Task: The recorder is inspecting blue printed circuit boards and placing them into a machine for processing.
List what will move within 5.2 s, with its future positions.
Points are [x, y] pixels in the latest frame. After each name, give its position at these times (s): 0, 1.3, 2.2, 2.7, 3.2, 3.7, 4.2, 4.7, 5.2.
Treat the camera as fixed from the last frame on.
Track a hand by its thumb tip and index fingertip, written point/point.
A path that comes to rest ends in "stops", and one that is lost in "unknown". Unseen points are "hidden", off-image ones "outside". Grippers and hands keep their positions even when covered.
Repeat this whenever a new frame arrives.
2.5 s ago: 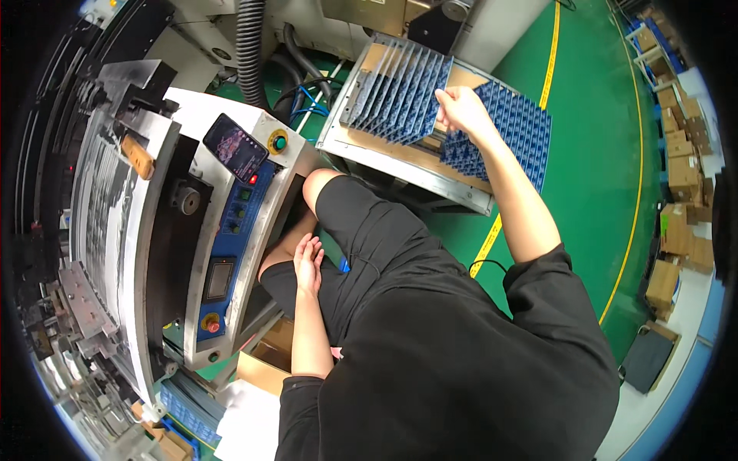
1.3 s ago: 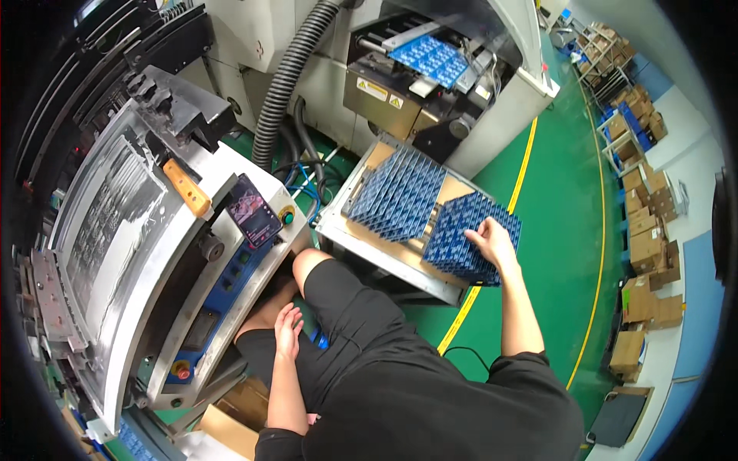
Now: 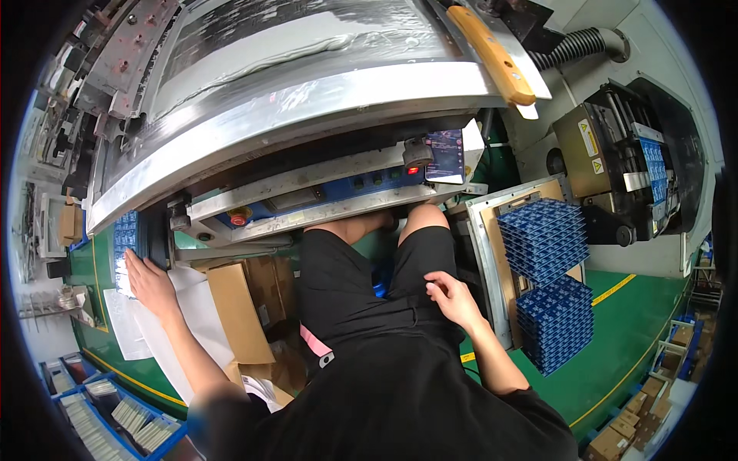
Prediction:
blue printed circuit board: hidden hidden [263, 60] [263, 60] [264, 60] [445, 92] [424, 91] stops
blue printed circuit board: [126, 244] [322, 293] [347, 279] [353, 278] [340, 267] [349, 277] [280, 112] hidden hidden
left hand: [142, 259]/[128, 251] [306, 335]/[311, 331] [309, 312]/[311, 300] [307, 301]/[313, 291] [309, 309]/[306, 290] [295, 310]/[301, 280] [206, 163]/[216, 143] [218, 78]/[207, 65] [219, 82]/[209, 69]
right hand: [430, 287]/[428, 279] [378, 278]/[362, 271] [457, 158]/[460, 141] [371, 65]/[378, 47] [345, 23]/[345, 26] [532, 137]/[516, 128] [381, 105]/[382, 80] [342, 28]/[346, 16] [352, 27]/[357, 7]

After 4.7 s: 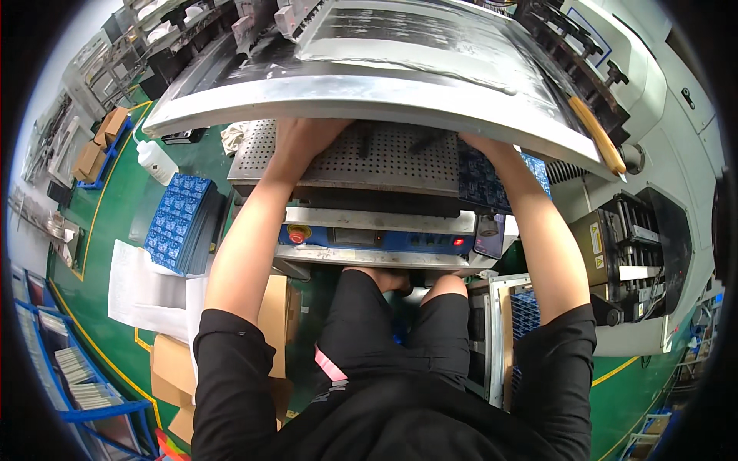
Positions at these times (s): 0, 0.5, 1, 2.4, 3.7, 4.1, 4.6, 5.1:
blue printed circuit board: [494, 180] [494, 180] [494, 180] [542, 251] [495, 319] [510, 330] [499, 330] [499, 327]
left hand: [347, 107]/[340, 90] [349, 111]/[343, 95] [346, 114]/[341, 99] [485, 281]/[505, 276] [467, 327]/[477, 315] [490, 336]/[495, 323] [476, 332]/[482, 320] [464, 331]/[475, 317]
right hand: [450, 112]/[453, 102] [457, 114]/[462, 98] [456, 116]/[458, 100] [581, 302]/[575, 291] [536, 331]/[521, 319] [547, 351]/[530, 337] stops

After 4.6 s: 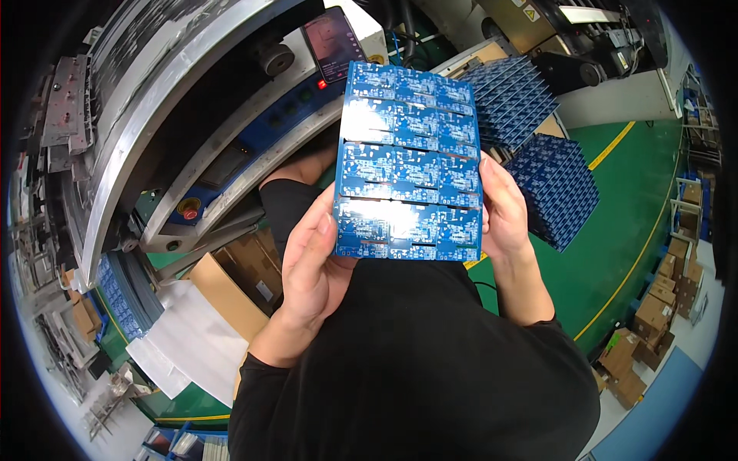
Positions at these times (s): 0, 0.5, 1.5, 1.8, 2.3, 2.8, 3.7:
blue printed circuit board: [409, 163] [407, 159] [522, 156] [561, 165] [523, 132] hidden hidden
left hand: [325, 212]/[357, 174] [319, 216]/[348, 175] [397, 197]/[413, 182] [390, 204]/[402, 188] [363, 210]/[374, 191] [381, 207]/[391, 193] [176, 286]/[171, 276]
right hand: [487, 156]/[447, 150] [490, 161]/[448, 152] [567, 187]/[556, 184] [586, 175]/[576, 189] [536, 128]/[529, 147] [538, 128]/[533, 148] [353, 196]/[351, 191]

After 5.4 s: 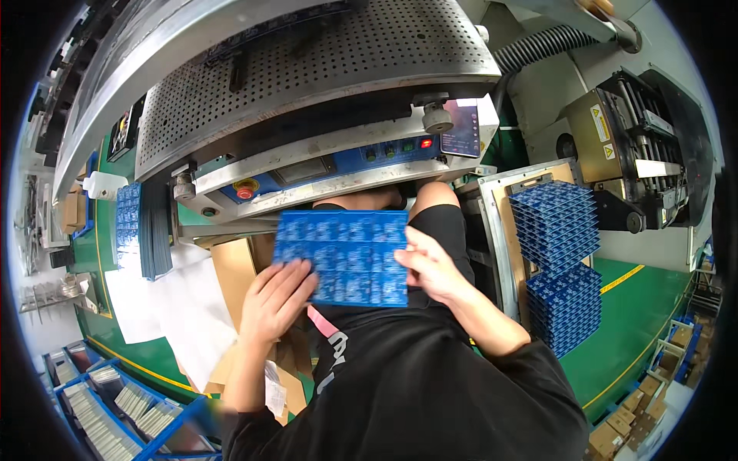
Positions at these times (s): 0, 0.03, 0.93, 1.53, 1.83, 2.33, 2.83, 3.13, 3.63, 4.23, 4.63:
blue printed circuit board: [277, 28] [277, 28] [277, 28] [272, 19] [310, 17] [444, 55] [428, 63] stops
blue printed circuit board: [343, 258] [350, 256] [360, 261] [360, 250] [417, 255] [346, 249] [292, 97] [281, 36] [294, 33] stops
left hand: [298, 291]/[302, 274] [305, 284]/[308, 265] [316, 288]/[326, 275] [318, 279]/[326, 268] [366, 275]/[378, 263] [288, 274]/[301, 262] [197, 163]/[207, 134] [202, 81]/[203, 83] [226, 46]/[209, 38] [228, 46]/[212, 36] [234, 45]/[214, 44]
right hand: [396, 251]/[378, 239] [404, 250]/[387, 237] [382, 23]/[388, 14] outside outside [541, 97]/[524, 88] [429, 75]/[408, 72] [358, 14]/[369, 20] outside outside/[350, 3] [323, 5]/[354, 10]

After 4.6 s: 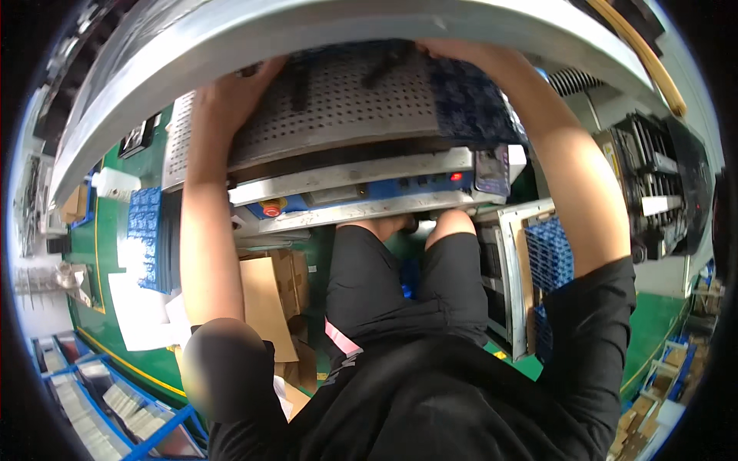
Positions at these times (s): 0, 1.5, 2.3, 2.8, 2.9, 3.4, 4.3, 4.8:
blue printed circuit board: [475, 101] [475, 101] hidden hidden hidden hidden [563, 142] [563, 263]
blue printed circuit board: [344, 50] [305, 31] hidden hidden hidden hidden hidden hidden
left hand: [285, 58]/[258, 52] [354, 349]/[347, 328] [370, 349]/[381, 365] unknown
right hand: [380, 31]/[406, 39] [475, 203]/[498, 188] [489, 201]/[495, 182] [496, 200]/[498, 181] [495, 200]/[498, 182] [526, 186]/[526, 170] [603, 179]/[589, 163] [615, 282]/[606, 267]

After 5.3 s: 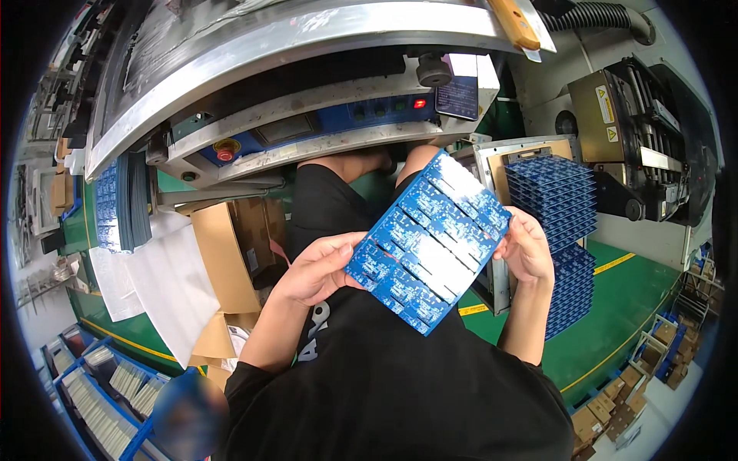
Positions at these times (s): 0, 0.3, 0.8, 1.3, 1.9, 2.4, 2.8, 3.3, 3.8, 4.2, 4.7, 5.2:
blue printed circuit board: [429, 241] [430, 215] [422, 217] [419, 219] [414, 220] [443, 219] [519, 231] [605, 290] [566, 237] [564, 234] hidden hidden
left hand: [345, 242]/[381, 240] [360, 253]/[387, 233] [353, 250]/[379, 228] [346, 253]/[375, 233] [344, 269]/[368, 242] [377, 237]/[402, 225] [384, 182]/[394, 181] [363, 175]/[371, 172] [362, 175]/[370, 173] [364, 175]/[371, 173] [366, 176]/[373, 175] [372, 181]/[378, 177]
right hand: [513, 216]/[492, 214] [494, 209]/[470, 199] [490, 211]/[462, 215] [486, 217]/[460, 225] [484, 228]/[454, 230] [496, 236]/[470, 228] [558, 259]/[542, 251] [615, 308]/[601, 315] [576, 240]/[561, 250] [574, 235]/[558, 247] [581, 241]/[571, 250] [567, 265]/[566, 277]

